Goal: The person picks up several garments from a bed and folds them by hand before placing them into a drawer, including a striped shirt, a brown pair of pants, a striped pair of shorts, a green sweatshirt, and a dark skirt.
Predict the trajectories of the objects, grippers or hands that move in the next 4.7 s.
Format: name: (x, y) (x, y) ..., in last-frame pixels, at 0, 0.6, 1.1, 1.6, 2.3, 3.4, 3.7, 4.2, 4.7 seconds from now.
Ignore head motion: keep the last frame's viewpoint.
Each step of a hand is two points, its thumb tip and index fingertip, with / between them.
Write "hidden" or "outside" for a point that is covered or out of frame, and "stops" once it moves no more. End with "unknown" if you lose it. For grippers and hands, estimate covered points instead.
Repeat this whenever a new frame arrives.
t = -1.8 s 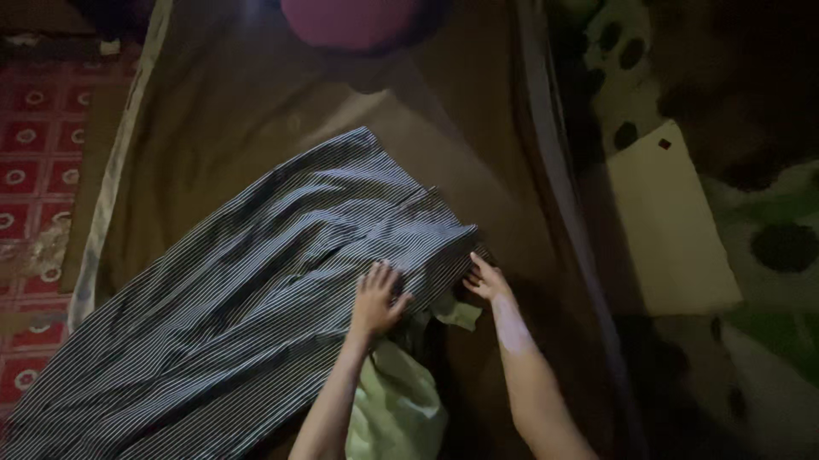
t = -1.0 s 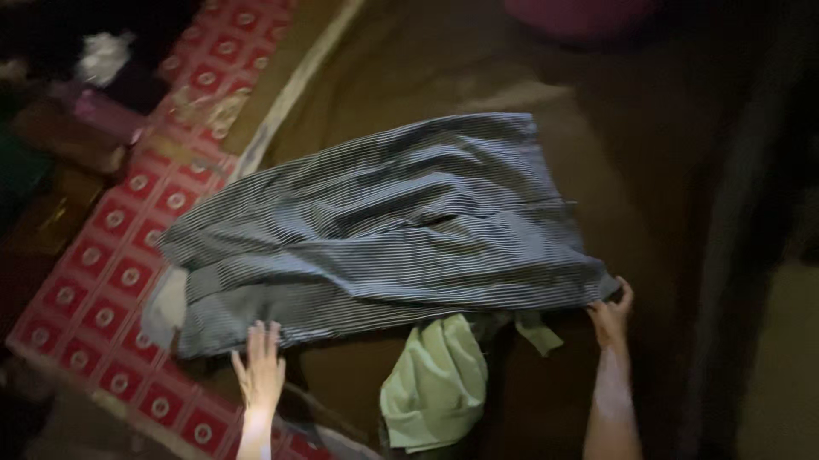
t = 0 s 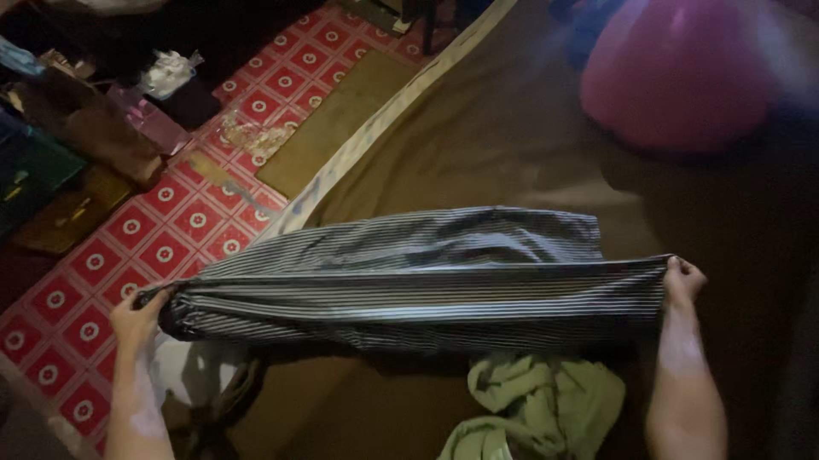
black-and-white striped pants: (422, 284) (416, 269) (434, 258) (413, 293) (428, 286) (363, 340) (387, 332) (436, 310) (431, 305)
left hand: (166, 290)/(160, 287) (201, 280)/(191, 293) (224, 280)/(220, 280) (215, 247)/(211, 246) (200, 254)/(180, 247) (165, 371)/(148, 351) (182, 337)/(201, 324) (312, 294)/(314, 278) (307, 316)/(298, 336)
right hand: (674, 243)/(675, 246) (602, 246)/(651, 254) (639, 275)/(646, 297) (640, 286)/(669, 283) (557, 225)/(586, 202) (182, 422)/(157, 379) (303, 356)/(302, 340) (340, 372)/(343, 372) (385, 345)/(424, 335)

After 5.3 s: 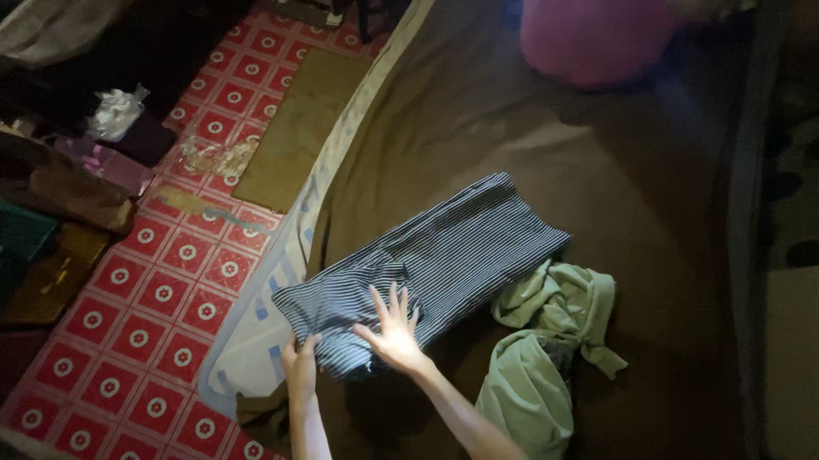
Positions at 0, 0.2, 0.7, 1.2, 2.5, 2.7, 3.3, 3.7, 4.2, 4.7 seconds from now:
black-and-white striped pants: (416, 271) (462, 248) (478, 242) (466, 248) (466, 249) (466, 252) (465, 251) (472, 252) (491, 236) (506, 221)
left hand: (318, 335)/(314, 325) (411, 273)/(396, 252) (401, 242)/(393, 227) (361, 249)/(356, 247) (385, 234)/(374, 238) (377, 234)/(370, 239) (384, 239)/(378, 237) (384, 237)/(378, 236) (433, 199)/(431, 190) (494, 240)/(476, 217)
right hand: (354, 333)/(373, 293) (426, 329)/(429, 297) (481, 289)/(469, 287) (460, 298)/(448, 297) (498, 289)/(492, 290) (496, 309)/(489, 313) (456, 343)/(467, 336) (449, 364)/(452, 302) (515, 279)/(526, 273) (549, 228)/(538, 231)

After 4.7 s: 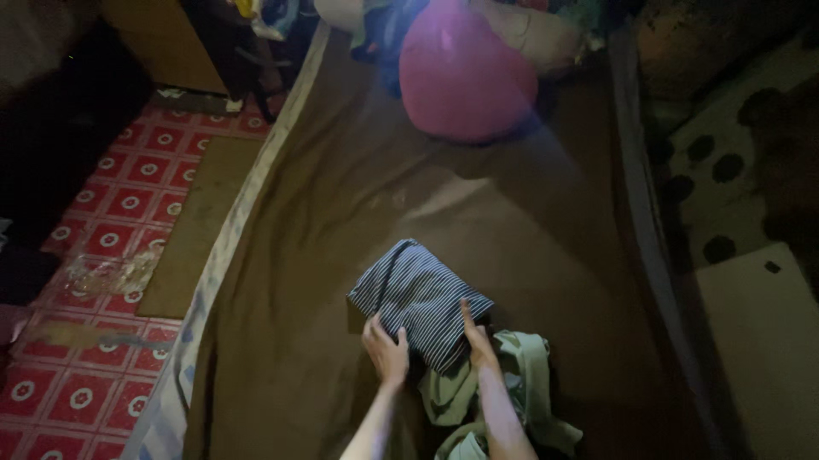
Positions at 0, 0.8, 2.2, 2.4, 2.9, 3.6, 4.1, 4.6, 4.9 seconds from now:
black-and-white striped pants: (420, 300) (330, 429) outside outside outside outside outside hidden hidden
left hand: (409, 326)/(386, 304) outside outside outside unknown
right hand: (463, 302)/(459, 301) (403, 393)/(403, 355) outside outside outside outside outside outside outside

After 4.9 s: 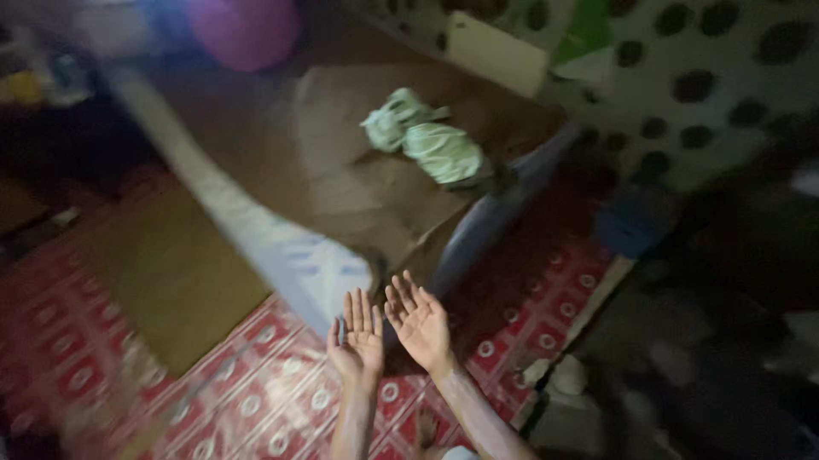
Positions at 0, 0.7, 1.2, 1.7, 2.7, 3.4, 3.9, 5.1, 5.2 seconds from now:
light green sweatshirt: (426, 141) (426, 141) (419, 118) (387, 152) (399, 153) (396, 125) (392, 118) (385, 76) (380, 76)
left hand: (336, 319)/(346, 291) (453, 151)/(457, 153) (432, 119)/(430, 124) (410, 170)/(404, 182) (403, 113)/(396, 116) (385, 87)/(381, 90) (385, 91)/(376, 94) (392, 67)/(383, 70) (381, 61)/(373, 62)
right hand: (423, 292)/(409, 275) (508, 149)/(501, 145) (481, 103)/(473, 106) (435, 76)/(430, 80) (426, 80)/(418, 81) (402, 31)/(390, 29) outside outside outside

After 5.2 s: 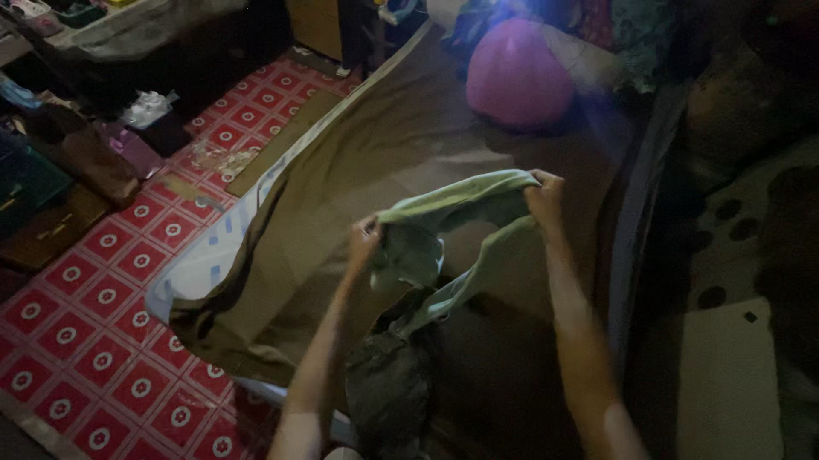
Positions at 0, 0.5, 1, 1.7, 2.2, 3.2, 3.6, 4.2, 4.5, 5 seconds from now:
light green sweatshirt: (435, 230) (430, 215) (376, 200) (334, 207) (383, 171) (418, 243) (420, 245) (418, 214) (414, 202) (424, 228)
left hand: (388, 222)/(388, 213) (373, 261)/(378, 240) (318, 279)/(315, 267) (288, 296)/(296, 281) (286, 214)/(289, 211) (356, 225)/(346, 215) (342, 192)/(348, 180) (349, 186)/(320, 167) (348, 294)/(328, 302) (324, 325)/(319, 333)
right hand: (527, 179)/(519, 182) (507, 141)/(502, 131) (400, 80)/(406, 80) (424, 226)/(417, 213) (508, 155)/(508, 152) (503, 243)/(509, 234) (493, 202)/(509, 196) (510, 223)/(545, 220) (522, 238)/(534, 248) (551, 277)/(560, 281)

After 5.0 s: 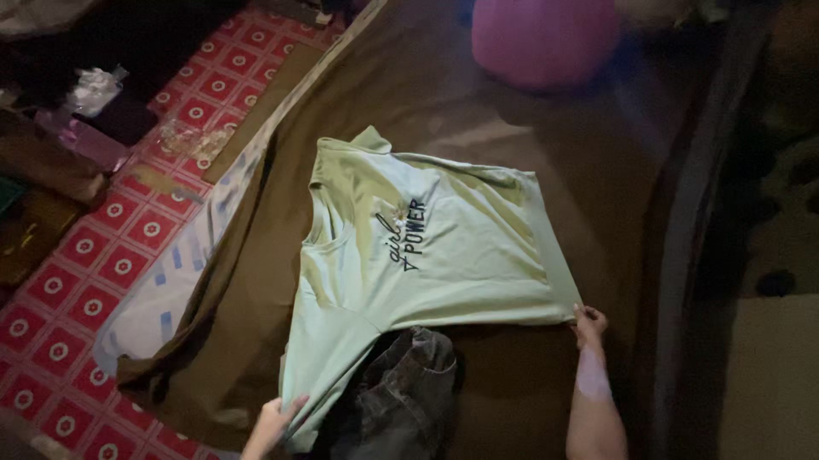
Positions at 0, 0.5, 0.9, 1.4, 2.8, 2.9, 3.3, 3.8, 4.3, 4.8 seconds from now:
light green sweatshirt: (416, 249) (415, 223) (411, 206) (415, 238) (419, 233) (412, 230) (414, 241) (417, 241) (406, 243) (414, 240)
left hand: (303, 388)/(301, 392) (257, 253)/(274, 263) (298, 206)/(280, 205) (268, 284)/(262, 291) (317, 257)/(312, 239) (313, 254)/(302, 218) (347, 301)/(346, 296) (330, 245)/(340, 238) (357, 232)/(357, 223) (349, 236)/(347, 225)
right hand: (572, 294)/(583, 297) (579, 246)/(574, 235) (564, 235)/(578, 234) (582, 269)/(579, 273) (391, 230)/(390, 225) (367, 251)/(364, 248) (339, 275)/(332, 280) (455, 284)/(456, 259) (476, 271)/(483, 263) (496, 258)/(494, 261)

